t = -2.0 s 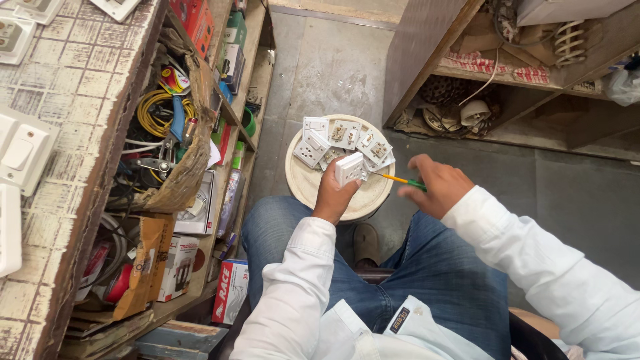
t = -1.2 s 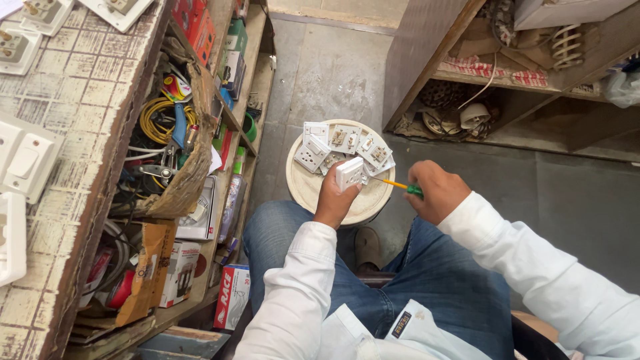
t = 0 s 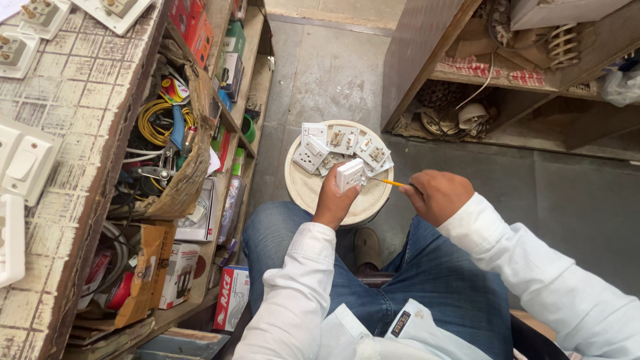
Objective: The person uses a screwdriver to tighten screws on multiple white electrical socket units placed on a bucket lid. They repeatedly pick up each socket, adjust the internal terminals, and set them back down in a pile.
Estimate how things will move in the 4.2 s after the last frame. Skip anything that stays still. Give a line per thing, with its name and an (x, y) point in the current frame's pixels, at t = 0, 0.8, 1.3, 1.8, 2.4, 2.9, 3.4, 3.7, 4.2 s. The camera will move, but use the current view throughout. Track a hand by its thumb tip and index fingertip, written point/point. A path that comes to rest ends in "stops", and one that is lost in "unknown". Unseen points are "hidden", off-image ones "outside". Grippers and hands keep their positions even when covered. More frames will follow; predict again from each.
left hand: (359, 188)/(354, 165) (357, 190)/(350, 167) (358, 184)/(346, 172) stops
right hand: (405, 192)/(413, 187) (401, 193)/(400, 203) (400, 198)/(402, 188) (399, 201)/(397, 188) (401, 199)/(397, 188) (401, 200)/(398, 188) (395, 196)/(398, 182) (397, 195)/(408, 195) (394, 200)/(404, 182)

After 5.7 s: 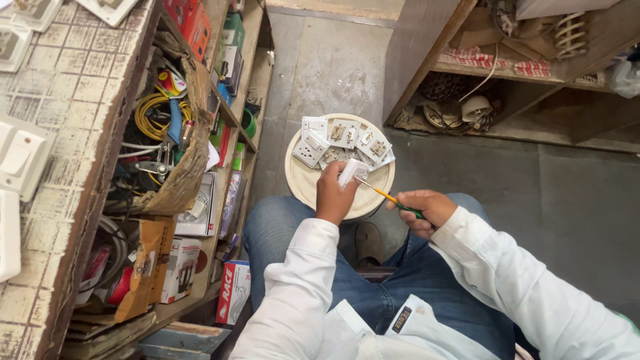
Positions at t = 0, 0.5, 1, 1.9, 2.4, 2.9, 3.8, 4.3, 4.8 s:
yellow and green screwdriver: (394, 201) (387, 158) (406, 158) (402, 184) (402, 183) (401, 185) stops
white switch and socket unit: (352, 174) (356, 167) (348, 163) stops
left hand: (355, 180)/(347, 169) (361, 176)/(356, 156) (358, 176)/(353, 156) (359, 179)/(349, 157) (359, 180)/(349, 158) (358, 178)/(348, 157) (359, 179)/(348, 158) stops
right hand: (403, 194)/(394, 205) (375, 178)/(380, 168) (411, 171)/(407, 156) (410, 195)/(410, 183) (409, 195)/(409, 181) (409, 195)/(408, 185) (400, 200)/(405, 182) (400, 200)/(410, 184) (402, 192)/(410, 190)

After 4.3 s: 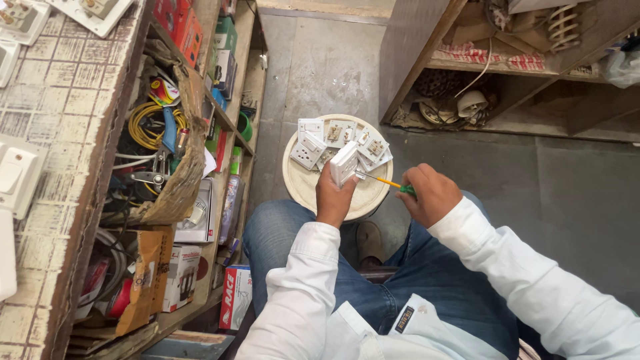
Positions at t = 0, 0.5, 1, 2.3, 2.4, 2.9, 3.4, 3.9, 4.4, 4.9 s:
white switch and socket unit: (344, 163) (347, 162) (345, 163) (358, 167) (358, 167) (359, 168) (359, 169) stops

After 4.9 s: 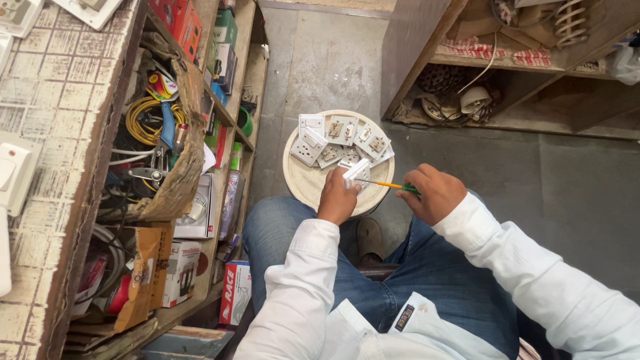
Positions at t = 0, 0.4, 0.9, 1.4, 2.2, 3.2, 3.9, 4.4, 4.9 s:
yellow and green screwdriver: (397, 186) (394, 186) (394, 190) (394, 194) (392, 191) (389, 197) (391, 153) (395, 148) (389, 158)
white switch and socket unit: (356, 173) (356, 174) (356, 175) (356, 176) (357, 173) (356, 171) (366, 168) (371, 166) (54, 108)
left hand: (357, 186)/(349, 170) (357, 188)/(349, 171) (358, 188)/(349, 172) (357, 189)/(350, 172) (357, 186)/(348, 172) (356, 186)/(350, 169) (341, 179)/(347, 154) (369, 179)/(358, 150) (94, 126)/(15, 122)
right hand: (399, 194)/(410, 186) (400, 191)/(409, 189) (397, 196)/(406, 185) (398, 198)/(401, 188) (399, 201)/(402, 194) (396, 195)/(391, 206) (384, 164)/(383, 158) (387, 163)/(386, 158) (385, 162)/(384, 166)

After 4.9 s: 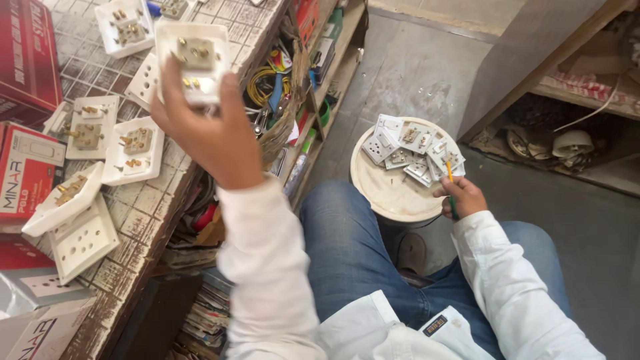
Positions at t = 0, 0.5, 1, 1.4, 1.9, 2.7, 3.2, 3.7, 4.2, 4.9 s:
yellow and green screwdriver: (450, 176) (443, 183) (449, 180) (453, 177) (481, 198) (471, 193) (472, 199) (463, 199) (467, 199) (453, 207)
white switch and socket unit: (193, 63) (180, 58) stops
white switch and socket plate: outside outside outside outside (414, 171) (416, 173) stops
left hand: (230, 80)/(179, 65) (261, 31)/outside outside outside (417, 177)/(417, 152) (425, 177)/(425, 165) stops
right hand: (446, 179)/(443, 182) (439, 185)/(436, 190) (444, 182)/(440, 186) (447, 180)/(443, 184) (489, 212)/(496, 196) (477, 205)/(482, 196) (471, 208)/(483, 200) (468, 202)/(473, 197) (464, 207)/(476, 200) (457, 206)/(448, 216)

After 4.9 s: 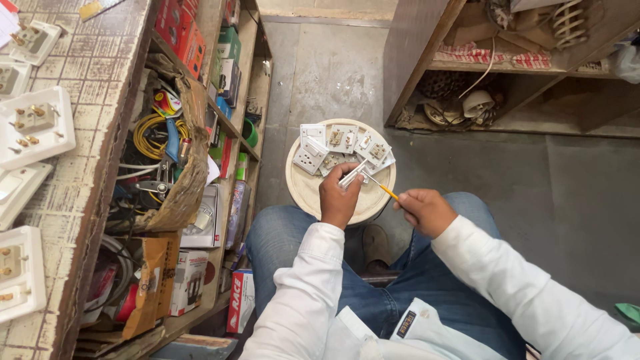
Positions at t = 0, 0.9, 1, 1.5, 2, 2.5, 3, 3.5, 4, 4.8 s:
yellow and green screwdriver: (394, 196) (407, 186) (407, 188) (404, 191) (402, 193) (402, 197) (402, 197) (399, 195) (398, 197) (401, 206)
left hand: (360, 176)/(357, 166) (354, 182)/(338, 156) (356, 184)/(337, 155) (357, 182)/(340, 155) (359, 183)/(351, 158) (359, 186)/(354, 160) (359, 186)/(354, 160) (360, 187)/(355, 160) stops
right hand: (397, 194)/(392, 206) (415, 195)/(417, 183) (413, 196)/(415, 185) (410, 198)/(414, 188) (406, 205)/(413, 194) (405, 196)/(413, 198) (402, 208)/(411, 190) (404, 199)/(418, 202) (403, 200)/(411, 186) (406, 200)/(402, 215)

